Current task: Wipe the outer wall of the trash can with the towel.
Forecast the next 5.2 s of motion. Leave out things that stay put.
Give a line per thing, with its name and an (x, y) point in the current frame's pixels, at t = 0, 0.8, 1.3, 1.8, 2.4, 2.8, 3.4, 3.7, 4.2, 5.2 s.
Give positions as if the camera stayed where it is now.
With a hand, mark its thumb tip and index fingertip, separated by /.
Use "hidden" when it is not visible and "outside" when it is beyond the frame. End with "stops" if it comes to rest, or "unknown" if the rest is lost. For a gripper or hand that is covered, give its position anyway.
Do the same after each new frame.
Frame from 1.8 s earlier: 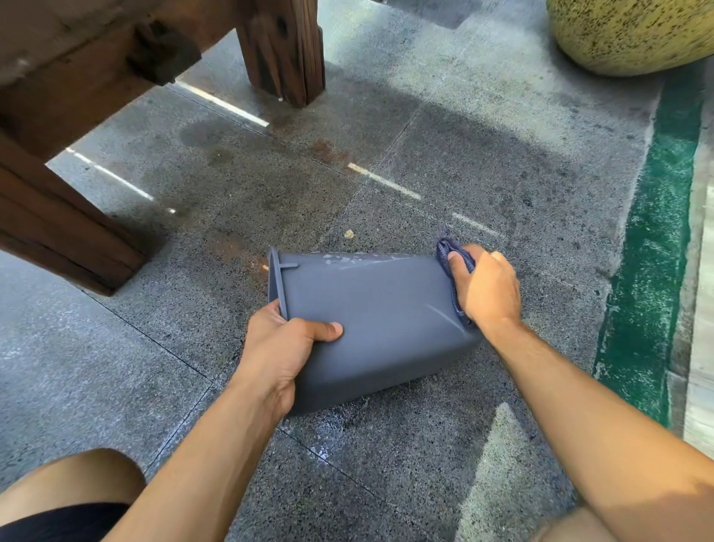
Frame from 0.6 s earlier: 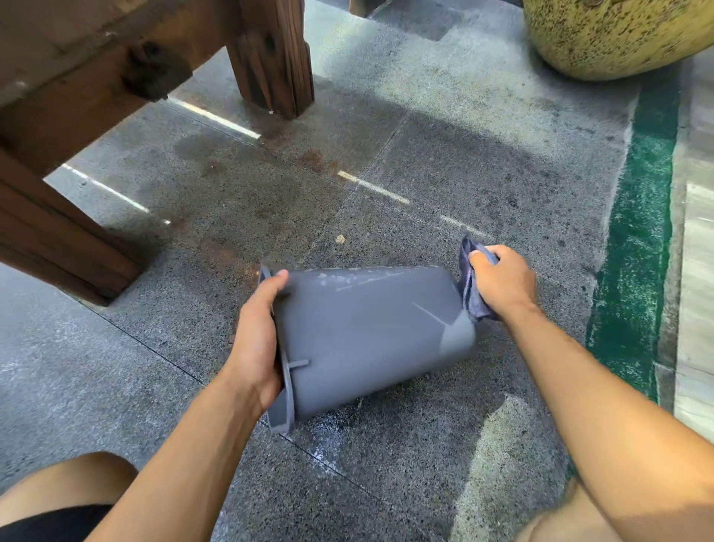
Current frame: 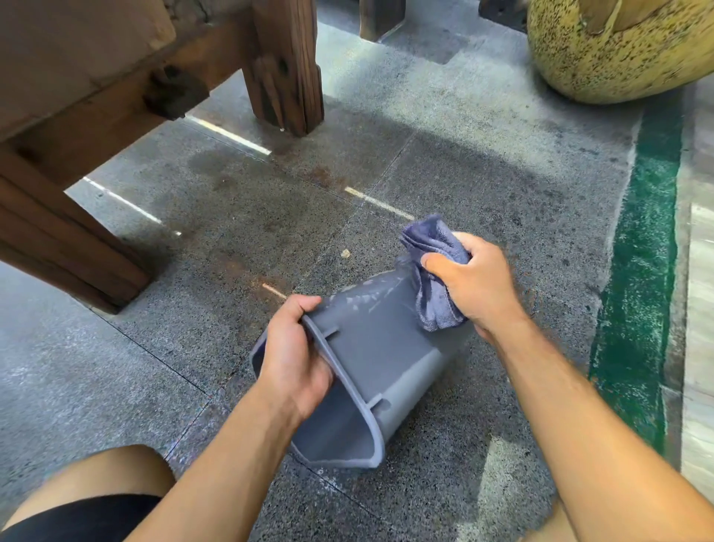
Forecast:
gray plastic trash can: (363, 363) (347, 356) (348, 348) (351, 339) (345, 338) (342, 335) (343, 337) (348, 333) (352, 332) (368, 372)
purple-blue towel: (433, 272) (329, 283) (340, 291) (360, 287) (385, 284) (421, 287) (451, 316) (466, 348) (460, 286) (346, 335)
left hand: (320, 298)/(356, 297) (302, 272)/(352, 273) (324, 283)/(358, 286) (344, 344)/(344, 318) (326, 351)/(333, 329) (320, 362)/(322, 339) (318, 376)/(319, 343) (312, 379)/(328, 337) (319, 363)/(331, 322) (329, 306)/(358, 310)
right hand: (426, 256)/(425, 247) (323, 289)/(328, 268) (335, 288)/(336, 297) (366, 278)/(362, 289) (390, 276)/(389, 281) (421, 273)/(422, 279) (458, 293)/(453, 301) (466, 317)/(465, 328) (454, 262)/(460, 250) (336, 301)/(353, 282)

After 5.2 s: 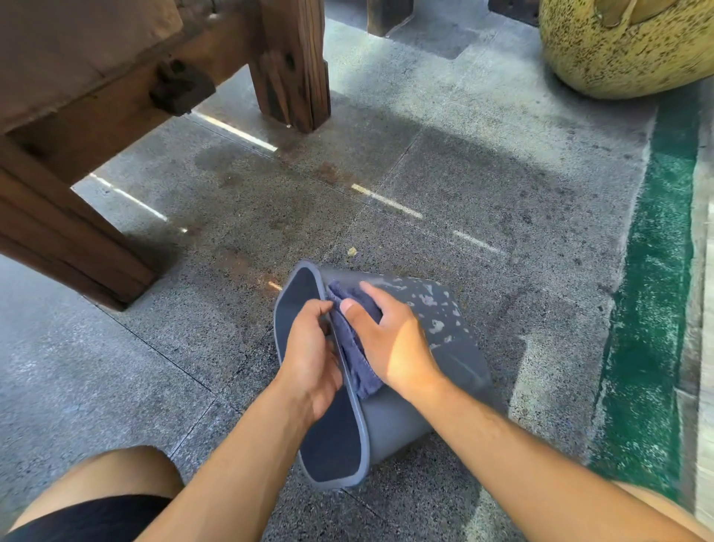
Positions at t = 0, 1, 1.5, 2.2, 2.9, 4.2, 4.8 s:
gray plastic trash can: (377, 374) (370, 379) (367, 374) (365, 367) (376, 367) (404, 401) (401, 390)
purple-blue towel: (355, 335) (354, 310) (384, 301) (426, 296) (466, 325) (377, 315) (349, 296)
left hand: (338, 306)/(368, 310) (353, 331)/(356, 328) (346, 339)/(342, 329) (329, 346)/(328, 331) (329, 350)/(327, 331) (353, 316)/(375, 318) (332, 275)/(371, 291)
right hand: (345, 301)/(362, 282) (353, 312)/(361, 294) (383, 302)/(390, 289) (426, 293)/(427, 286) (466, 308)/(473, 319) (375, 280)/(375, 275) (349, 295)/(349, 292)

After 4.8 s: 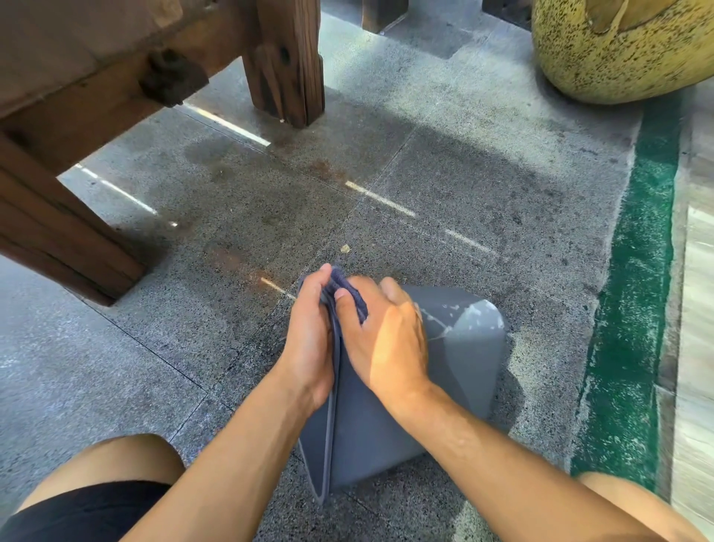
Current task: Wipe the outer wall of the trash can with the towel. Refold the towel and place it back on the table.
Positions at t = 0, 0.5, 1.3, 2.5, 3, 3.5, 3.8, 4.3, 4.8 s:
gray plastic trash can: (396, 386) (392, 386) (385, 376) (374, 369) (282, 381) (248, 342) (262, 329) (258, 326) (252, 307)
purple-blue towel: (346, 293) (353, 295) (399, 292) (503, 334) (432, 371) (389, 383) (382, 390) (395, 377) (436, 456)
left hand: (330, 272)/(368, 288) (336, 273)/(370, 292) (334, 351)/(327, 326) (325, 353)/(328, 336) (296, 321)/(275, 299) (341, 298)/(331, 290) (354, 328)/(363, 305) (357, 329)/(350, 306) (374, 471)/(369, 457)
right hand: (346, 291)/(345, 288) (355, 293)/(357, 305) (404, 283)/(403, 291) (501, 306)/(499, 320) (400, 350)/(384, 319) (361, 360)/(357, 320) (361, 397)/(351, 371) (370, 351)/(370, 358) (433, 419)/(403, 426)

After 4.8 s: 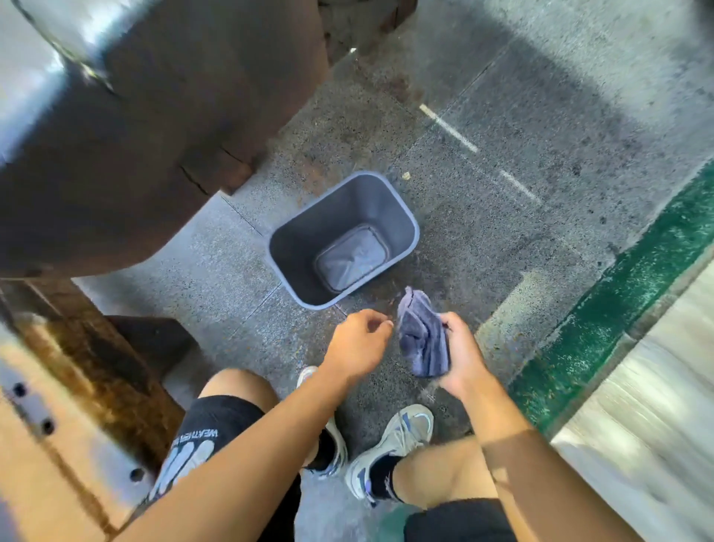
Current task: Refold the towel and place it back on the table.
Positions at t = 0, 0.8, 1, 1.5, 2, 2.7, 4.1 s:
purple-blue towel: (422, 333) (92, 404) hidden hidden hidden outside outside
left hand: (392, 332)/(391, 326) (7, 387)/(143, 370) unknown
right hand: (425, 318)/(410, 318) (88, 392)/(93, 289) unknown

